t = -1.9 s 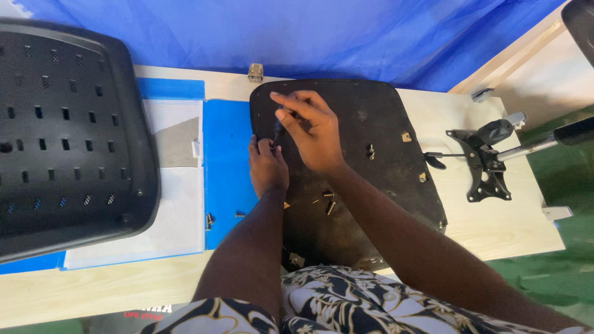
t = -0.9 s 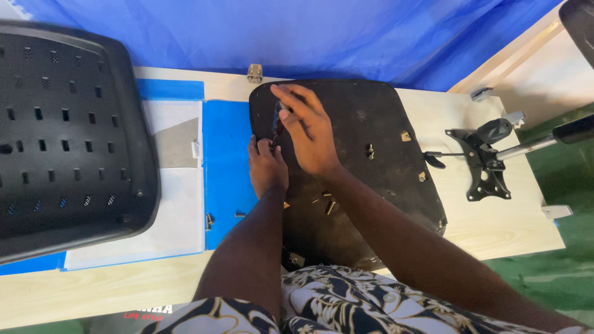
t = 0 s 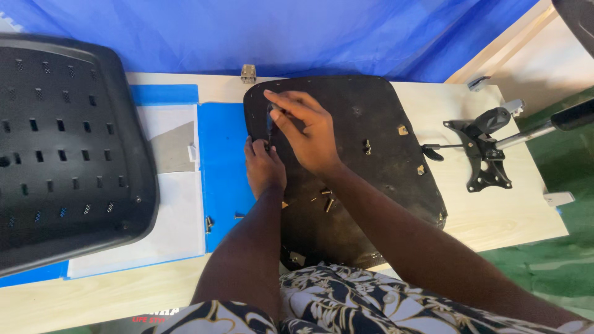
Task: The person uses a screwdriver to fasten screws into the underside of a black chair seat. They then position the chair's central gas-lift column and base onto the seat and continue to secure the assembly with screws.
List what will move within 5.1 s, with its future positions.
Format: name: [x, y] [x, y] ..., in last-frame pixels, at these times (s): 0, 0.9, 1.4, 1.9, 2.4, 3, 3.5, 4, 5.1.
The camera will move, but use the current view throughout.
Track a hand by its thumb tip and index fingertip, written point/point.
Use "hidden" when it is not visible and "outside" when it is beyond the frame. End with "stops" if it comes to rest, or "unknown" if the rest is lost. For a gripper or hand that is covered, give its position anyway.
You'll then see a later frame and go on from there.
right hand: [275, 113]/[270, 93] [272, 112]/[267, 92] [279, 115]/[269, 93] [289, 104]/[280, 87] [285, 107]/[280, 86] [278, 110]/[276, 90] [287, 103]/[281, 87] [284, 109]/[282, 89] [289, 107]/[277, 92]

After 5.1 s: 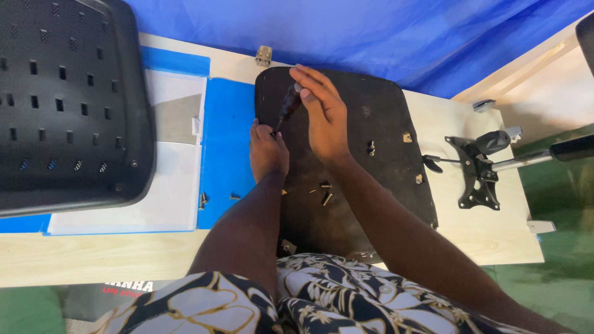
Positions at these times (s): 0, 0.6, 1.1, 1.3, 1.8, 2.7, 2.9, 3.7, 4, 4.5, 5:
dark-handled screwdriver: [290, 106] [285, 110] [288, 112] [287, 107] [290, 114] [297, 126] [300, 122] [299, 126] [299, 125] [307, 130] [337, 166]
left hand: [279, 135]/[269, 129] [278, 134]/[269, 129] [278, 134]/[269, 129] [278, 135]/[268, 130] [277, 135]/[268, 131] [278, 134]/[269, 130] [278, 136]/[269, 131] [285, 137]/[271, 130] [285, 136]/[272, 129] [284, 136]/[275, 131] [283, 130]/[282, 129]
right hand: [304, 92]/[295, 75] [293, 97]/[294, 75] [294, 91]/[296, 73] [297, 91]/[295, 70] [295, 106]/[297, 97] [300, 136]/[310, 117] [302, 133]/[310, 120] [307, 133]/[314, 125] [304, 129]/[312, 119] [302, 132]/[321, 136] [338, 165]/[337, 179]

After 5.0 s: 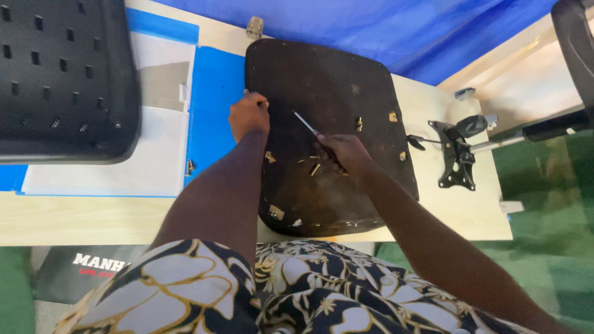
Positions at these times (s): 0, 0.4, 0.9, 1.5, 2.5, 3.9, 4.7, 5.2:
dark-handled screwdriver: [319, 137] [351, 152] [356, 153] [367, 155] [501, 155] hidden hidden [352, 64]
chair base with gas-lift column and mounting plate: [548, 128] [548, 128] [548, 128] [548, 128] [548, 128] [394, 90] [364, 65] [344, 29]
left hand: [265, 103]/[264, 102] [264, 108]/[262, 107] [277, 144]/[267, 129] [225, 165]/[215, 159] [438, 144]/[438, 133] [394, 98]/[382, 85] [386, 52]/[370, 55] [362, 31]/[334, 16]
right hand: [321, 136]/[320, 150] [340, 168]/[353, 176] [346, 172]/[353, 171] [358, 172]/[367, 176] [491, 136]/[492, 150] [374, 113]/[379, 110] [358, 76]/[359, 79] [335, 64]/[336, 67]

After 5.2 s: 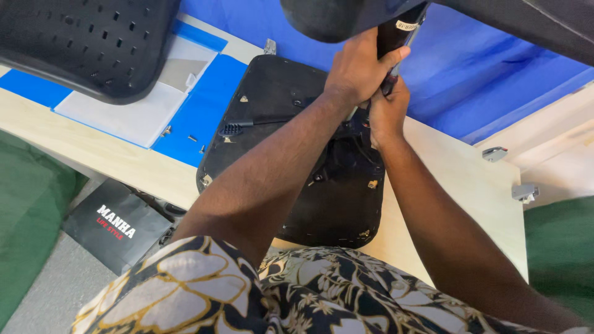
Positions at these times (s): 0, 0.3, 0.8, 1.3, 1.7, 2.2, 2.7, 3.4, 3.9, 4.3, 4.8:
dark-handled screwdriver: [389, 82] [381, 73] [398, 93] [339, 131] [338, 132] [356, 134] [374, 120] [351, 146] [356, 151] [366, 146] [364, 146]
chair base with gas-lift column and mounting plate: [394, 39] [386, 32] [365, 19] [362, 18] [359, 20] [361, 22] [371, 39] [380, 44] [380, 50] [403, 55] [399, 57]
left hand: [409, 50]/[384, 28] [395, 46]/[370, 14] [385, 27]/[357, 5] [382, 26]/outside [381, 25]/[354, 5] [382, 31]/outside [392, 46]/[361, 12] [384, 73]/[362, 31] [314, 99]/[311, 90] [312, 159]/[305, 150] [306, 155]/[298, 151]
right hand: [371, 78]/[372, 80] [360, 75]/[361, 76] [369, 98]/[372, 93] [335, 151]/[333, 128] [333, 145]/[335, 140] [347, 147]/[350, 146] [346, 130]/[351, 129] [336, 158]/[347, 154] [342, 157]/[351, 160] [350, 153]/[361, 162] [349, 155]/[360, 165]

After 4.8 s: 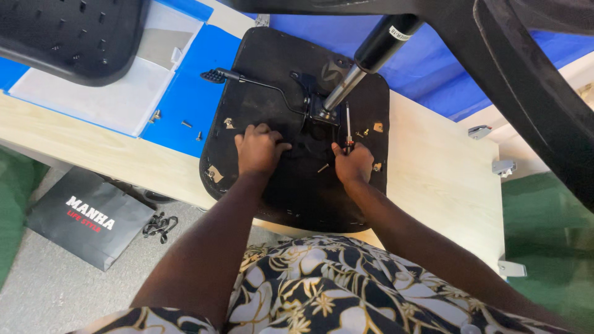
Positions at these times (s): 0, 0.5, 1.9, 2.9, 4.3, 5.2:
dark-handled screwdriver: [349, 136] [348, 138] [365, 152] [367, 154] [334, 154] [329, 143]
chair base with gas-lift column and mounting plate: [383, 44] [386, 44] [388, 52] [388, 52] [403, 46] [397, 41]
left hand: [289, 145]/[281, 141] [275, 142]/[278, 130] [276, 144]/[284, 141] [285, 150]/[285, 139] [298, 142]/[304, 127] [285, 148]/[285, 139]
right hand: [334, 145]/[344, 155] [332, 145]/[342, 156] [355, 163]/[351, 159] [354, 166]/[350, 159] [321, 163]/[326, 160] [317, 164]/[318, 151]

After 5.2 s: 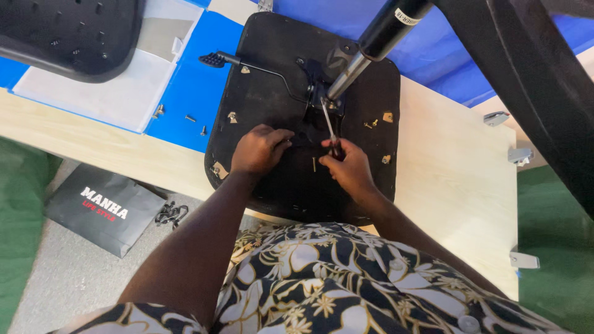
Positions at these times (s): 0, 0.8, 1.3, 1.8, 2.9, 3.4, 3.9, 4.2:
dark-handled screwdriver: [333, 138] [338, 125] [335, 133] [331, 134] [326, 113] [321, 114] [314, 118] [315, 116]
left hand: [288, 144]/[289, 135] [283, 146]/[285, 129] [294, 148]/[294, 130] [294, 149]/[297, 134] [294, 147]/[294, 131] [298, 152]/[296, 136] [292, 149]/[284, 141] [292, 148]/[285, 139]
right hand: [322, 160]/[323, 147] [355, 125]/[369, 111] [340, 130]/[355, 105] [340, 127]/[354, 104] [337, 109]/[336, 80] [328, 111]/[331, 80] [317, 112]/[318, 91] [331, 110]/[329, 84]

